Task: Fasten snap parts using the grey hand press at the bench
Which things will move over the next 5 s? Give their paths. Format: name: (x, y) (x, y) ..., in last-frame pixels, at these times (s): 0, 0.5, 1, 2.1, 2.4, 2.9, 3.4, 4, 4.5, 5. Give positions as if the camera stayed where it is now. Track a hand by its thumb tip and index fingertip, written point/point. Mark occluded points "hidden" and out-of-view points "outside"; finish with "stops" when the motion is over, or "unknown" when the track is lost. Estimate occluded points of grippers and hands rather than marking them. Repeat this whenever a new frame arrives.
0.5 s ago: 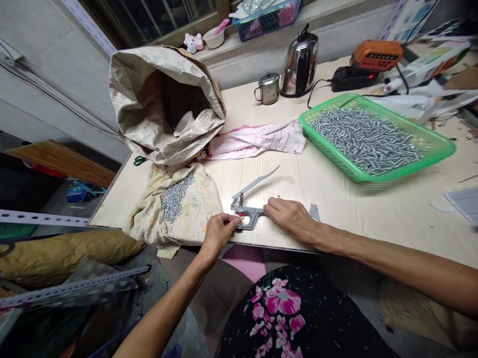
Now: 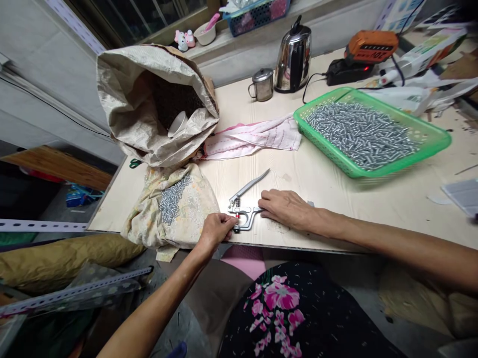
grey metal hand press pliers: (246, 210) (246, 209) (258, 206) (241, 211) (228, 225) (242, 216) (242, 214) stops
left hand: (239, 219)/(236, 225) (238, 218)/(236, 226) (261, 216)/(261, 193) (225, 241)/(228, 233) (175, 207)/(178, 208) (176, 197)/(180, 198) (235, 220)/(235, 223) (238, 223)/(235, 227) stops
right hand: (262, 212)/(265, 211) (264, 213)/(256, 185) (269, 217)/(263, 196) (237, 226)/(240, 229) (230, 202)/(225, 207) (258, 217)/(260, 216) (258, 214)/(260, 218) (259, 212)/(260, 218) (259, 212)/(260, 218) (256, 212)/(259, 212)

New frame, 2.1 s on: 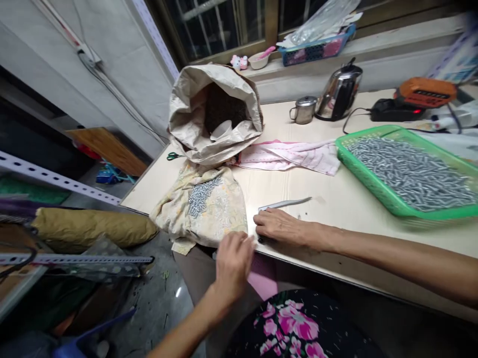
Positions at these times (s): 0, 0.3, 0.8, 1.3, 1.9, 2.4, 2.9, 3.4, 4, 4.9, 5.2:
grey metal hand press pliers: (270, 219) (265, 227) (273, 224) (270, 222) (271, 221) (271, 222) (271, 220) (271, 220) (284, 218) (267, 216) (268, 212)
left hand: (251, 244)/(254, 237) (205, 201)/(205, 203) (205, 192)/(208, 194) (262, 226)/(260, 230) (263, 230)/(259, 234) (267, 233)/(258, 236) (263, 230)/(258, 235) (262, 228)/(257, 235) (289, 222)/(286, 209) (303, 254)/(297, 228) (309, 264)/(296, 242)
right hand: (261, 234)/(264, 237) (266, 207)/(259, 211) (288, 229)/(288, 229) (285, 226)/(286, 231) (287, 224)/(286, 231) (288, 224)/(287, 231) (283, 224)/(285, 225) (290, 229)/(287, 205) (291, 223)/(294, 210) (291, 192)/(292, 192) (262, 228)/(264, 229)

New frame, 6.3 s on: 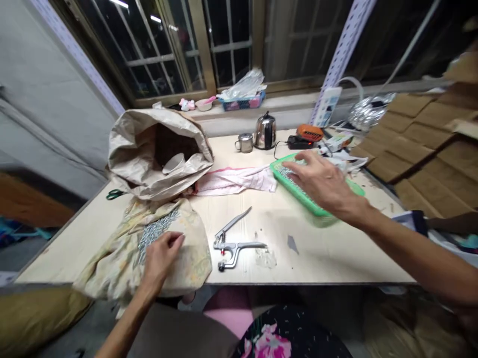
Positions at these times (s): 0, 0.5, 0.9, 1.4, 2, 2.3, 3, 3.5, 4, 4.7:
grey metal hand press pliers: (233, 246) (228, 247) (229, 247) (231, 248) (230, 247) (233, 245) (244, 238) (231, 249) (229, 247) (231, 253)
left hand: (181, 237)/(181, 240) (219, 255)/(219, 261) (223, 258)/(221, 266) (226, 259)/(221, 268) (226, 258)/(219, 272) (235, 254)/(231, 239) (245, 245)/(243, 241) (272, 274)/(265, 248) (196, 268)/(200, 262) (155, 241)/(156, 243)
right hand: (286, 176)/(280, 175) (244, 247)/(244, 250) (250, 248)/(246, 254) (243, 254)/(239, 233) (248, 251)/(240, 229) (247, 249)/(236, 229) (250, 240)/(252, 238) (246, 219)/(244, 218) (214, 262)/(215, 266) (251, 252)/(250, 251)

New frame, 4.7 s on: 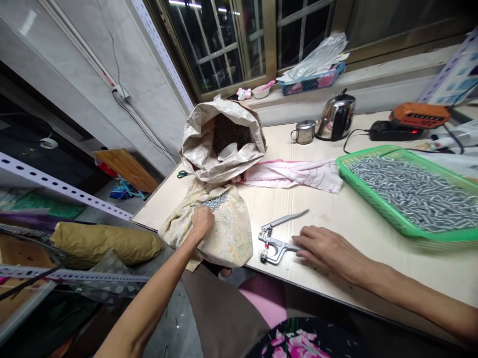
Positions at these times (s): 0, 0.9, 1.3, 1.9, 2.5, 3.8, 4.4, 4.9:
grey metal hand press pliers: (276, 244) (276, 243) (276, 242) (276, 240) (277, 240) (278, 239) (291, 236) (273, 237)
left hand: (209, 214)/(209, 217) (212, 214)/(215, 217) (223, 218)/(226, 217) (269, 245)/(263, 248) (270, 250)/(265, 253) (275, 246)/(271, 236) (292, 241)/(290, 239) (307, 266)/(310, 244)
right hand: (300, 249)/(298, 248) (290, 247)/(289, 249) (291, 246)/(293, 251) (296, 241)/(295, 250) (293, 242)/(294, 250) (290, 245)/(295, 231) (298, 240)/(301, 238) (302, 224)/(300, 221)

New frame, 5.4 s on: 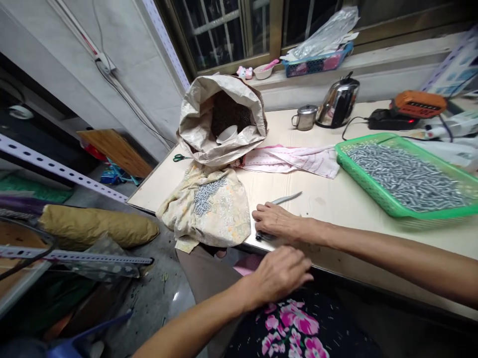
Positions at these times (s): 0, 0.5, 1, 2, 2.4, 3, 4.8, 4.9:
grey metal hand press pliers: (270, 218) (268, 223) (272, 218) (272, 221) (270, 221) (285, 218) (270, 223) (270, 223)
left hand: (308, 276)/(302, 264) (209, 202)/(211, 207) (236, 207)/(234, 211) (262, 229)/(254, 237) unknown
right hand: (260, 232)/(264, 234) (330, 161)/(323, 158) (284, 227)/(286, 228) (284, 227)/(286, 226) (285, 229)/(282, 203) (293, 234)/(290, 210) unknown

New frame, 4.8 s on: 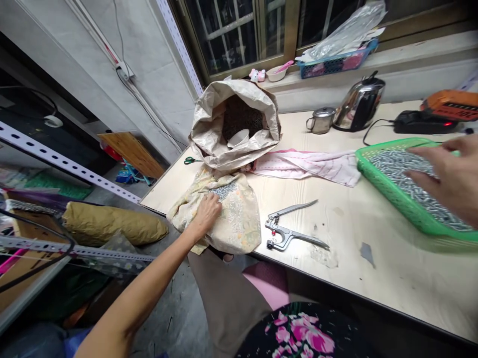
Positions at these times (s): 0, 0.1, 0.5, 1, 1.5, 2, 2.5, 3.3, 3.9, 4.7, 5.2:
grey metal hand press pliers: (284, 232) (284, 232) (281, 229) (282, 230) (281, 229) (281, 230) (296, 230) (281, 221) (284, 225) (289, 224) (283, 227)
left hand: (219, 208)/(220, 212) (218, 208)/(220, 213) (253, 220)/(248, 224) (283, 234)/(269, 241) (280, 238)/(269, 241) (279, 239)/(268, 241) (300, 241)/(301, 219) (308, 240)/(309, 221) (308, 277)/(309, 270) unknown

